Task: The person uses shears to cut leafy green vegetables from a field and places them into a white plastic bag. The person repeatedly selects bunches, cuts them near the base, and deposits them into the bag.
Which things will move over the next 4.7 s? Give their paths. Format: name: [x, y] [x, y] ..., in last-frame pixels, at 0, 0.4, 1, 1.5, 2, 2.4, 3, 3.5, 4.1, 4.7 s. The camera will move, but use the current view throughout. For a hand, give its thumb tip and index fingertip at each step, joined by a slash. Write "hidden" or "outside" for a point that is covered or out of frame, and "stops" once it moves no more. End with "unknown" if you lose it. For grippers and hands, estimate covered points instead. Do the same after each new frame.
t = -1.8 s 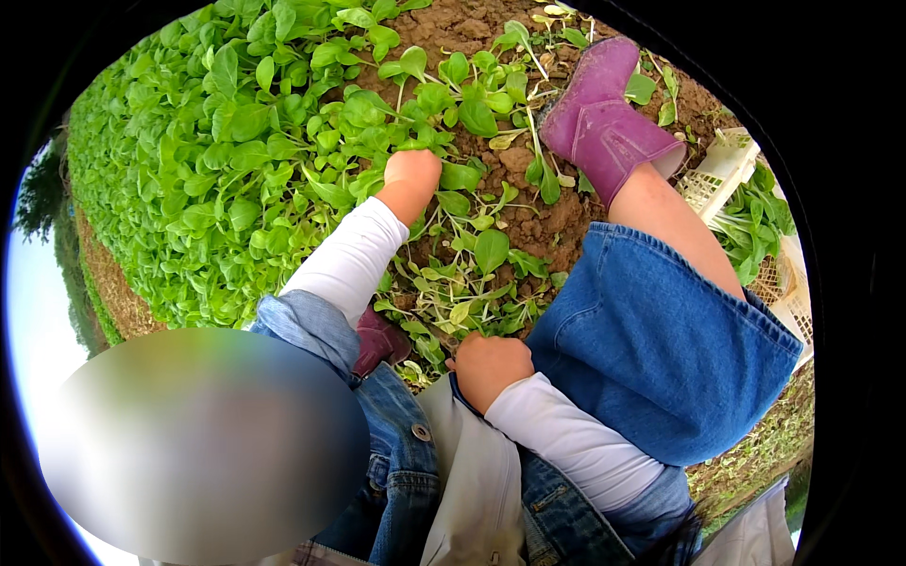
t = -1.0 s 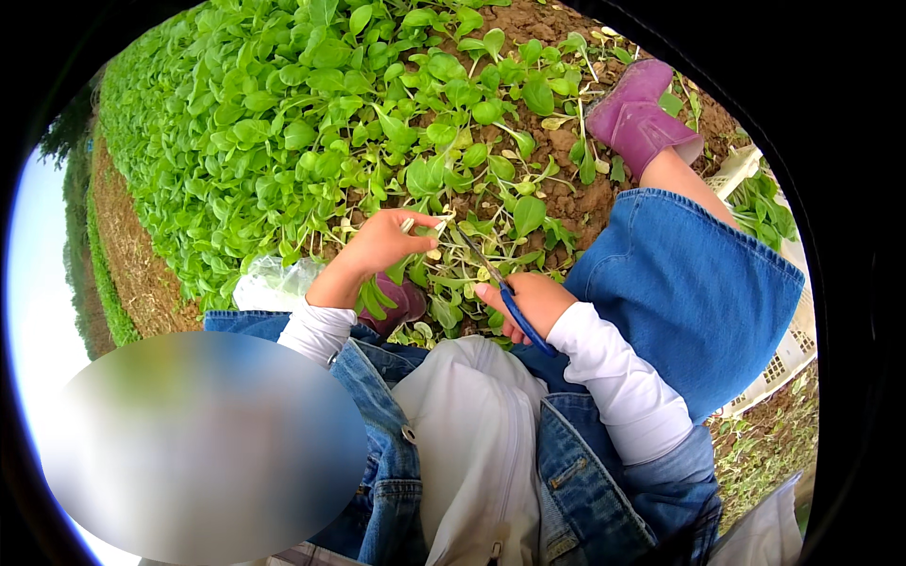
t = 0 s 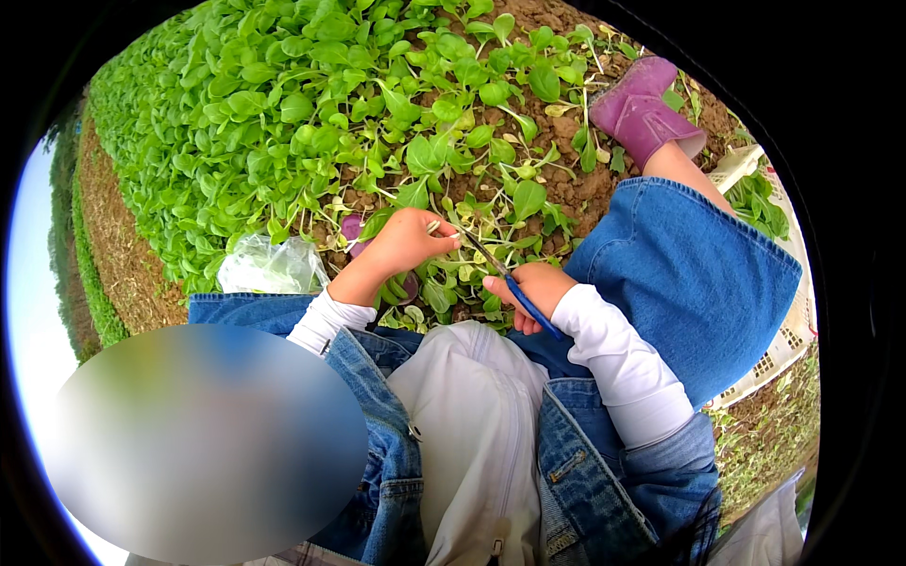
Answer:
blue-handled shears: [507, 275] [505, 280] [565, 210] [593, 190] [583, 194] [570, 210] [513, 206] [577, 174] [554, 197] [505, 260]
bunch of leafy greens: [401, 252] [405, 252] [427, 223] [446, 142] [443, 151] [429, 181] [432, 272] [411, 263] stops
left hand: [456, 244]/[450, 238] [456, 255]/[447, 243] [484, 221]/[468, 221] [486, 144]/[479, 147] [493, 163]/[471, 168] [481, 153]/[471, 158] [458, 216]/[463, 232] [418, 198]/[427, 198] [415, 192]/[426, 192] [447, 216]/[446, 205]
right hand: [485, 280]/[517, 320] [485, 286]/[518, 320] [545, 212]/[581, 236] [572, 192]/[608, 214] [565, 201]/[603, 218] [549, 214]/[588, 227] [485, 229]/[505, 209] [550, 190]/[576, 189] [533, 202]/[563, 214] [481, 263]/[515, 289]

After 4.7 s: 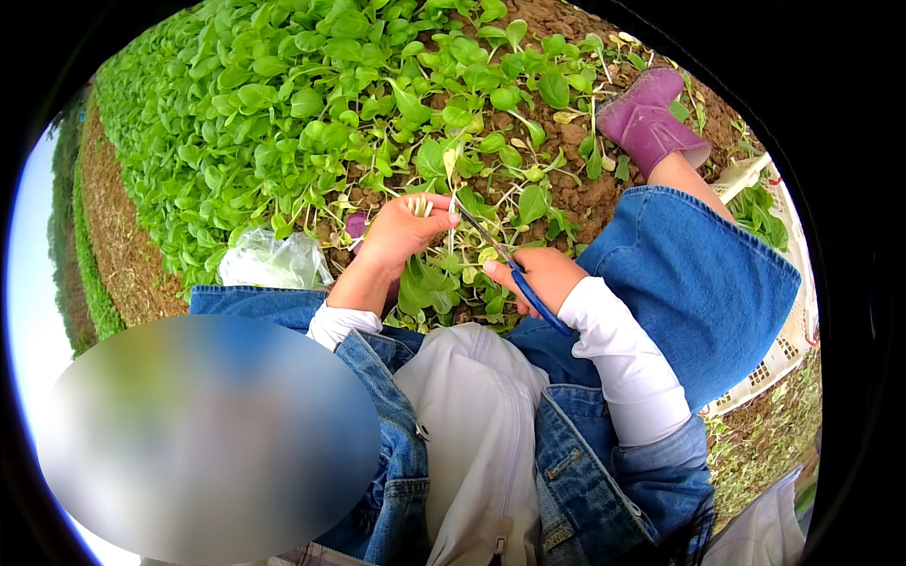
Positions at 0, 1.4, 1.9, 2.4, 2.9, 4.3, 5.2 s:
blue-handled shears: [511, 262] [615, 194] [612, 200] [590, 202] [556, 209] [511, 273] [509, 280]
bunch of leafy greens: [422, 260] [473, 203] [463, 199] [419, 187] [420, 228] [427, 260] [431, 275]
left hand: [455, 217]/[454, 206] [512, 193]/[493, 196] [500, 188]/[487, 195] [447, 154]/[448, 153] [430, 174]/[434, 170] [458, 219]/[456, 216] [463, 257]/[456, 254]
right hand: [488, 264]/[519, 292] [585, 194]/[616, 223] [584, 198]/[616, 223] [565, 203]/[595, 230] [530, 221]/[558, 228] [490, 275]/[518, 304] [494, 281]/[525, 309]

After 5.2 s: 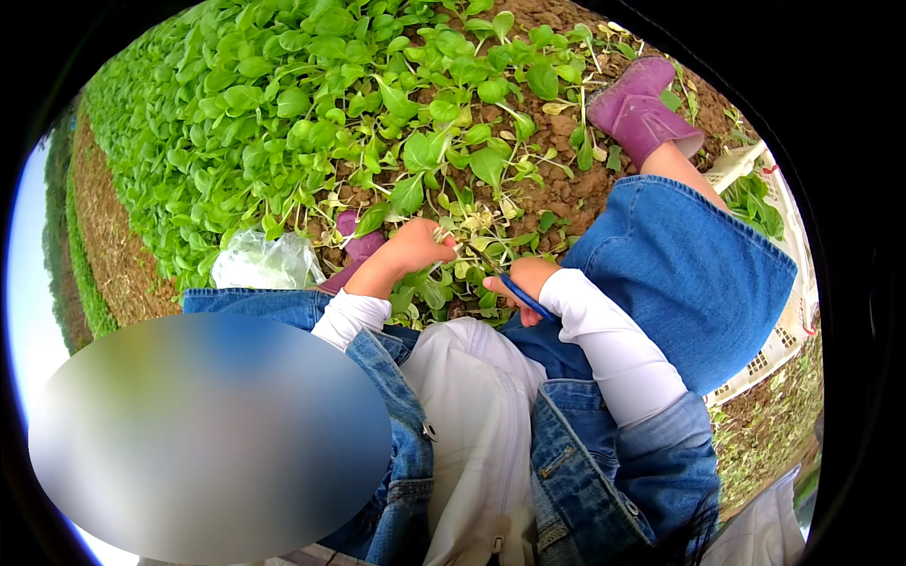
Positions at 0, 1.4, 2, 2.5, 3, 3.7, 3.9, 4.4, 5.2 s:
blue-handled shears: [500, 275] [612, 172] [513, 252] [505, 259] [505, 267] [521, 257] [519, 259] [520, 259] [525, 252]
bunch of leafy greens: [422, 272] [445, 220] [411, 250] [418, 253] [429, 265] [411, 162] [428, 154] [442, 125] [428, 115]
left hand: [453, 253]/[446, 251] [483, 191]/[481, 198] [444, 209]/[439, 211] [451, 220]/[445, 220] [459, 243]/[451, 243] [421, 161]/[423, 159] [442, 149]/[442, 148] [459, 131]/[456, 129] [458, 129]/[458, 129]
right hand: [485, 277]/[518, 304] [591, 160]/[575, 202] [491, 262]/[521, 291] [482, 261]/[514, 302] [486, 275]/[518, 300] [508, 273]/[545, 273] [510, 277]/[547, 274] [513, 279]/[549, 272] [514, 271]/[552, 267]

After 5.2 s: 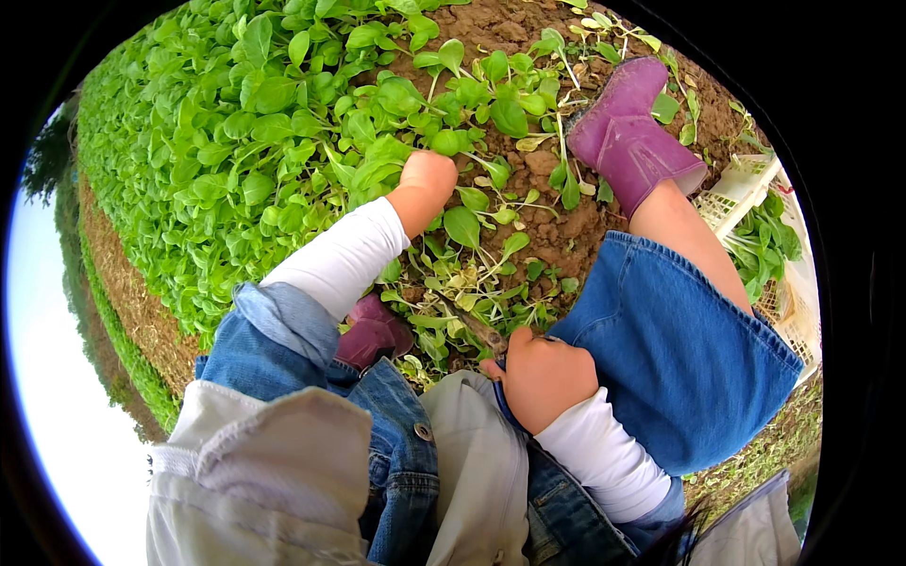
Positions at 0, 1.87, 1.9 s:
blue-handled shears: [497, 344] [499, 319] [500, 319]
bunch of leafy greens: [399, 170] [416, 328] [417, 328]
left hand: [433, 180]/[433, 179] [441, 282]/[447, 281] [442, 283]/[447, 283]
right hand: [486, 365]/[526, 357] [473, 329]/[511, 348] [473, 329]/[511, 348]

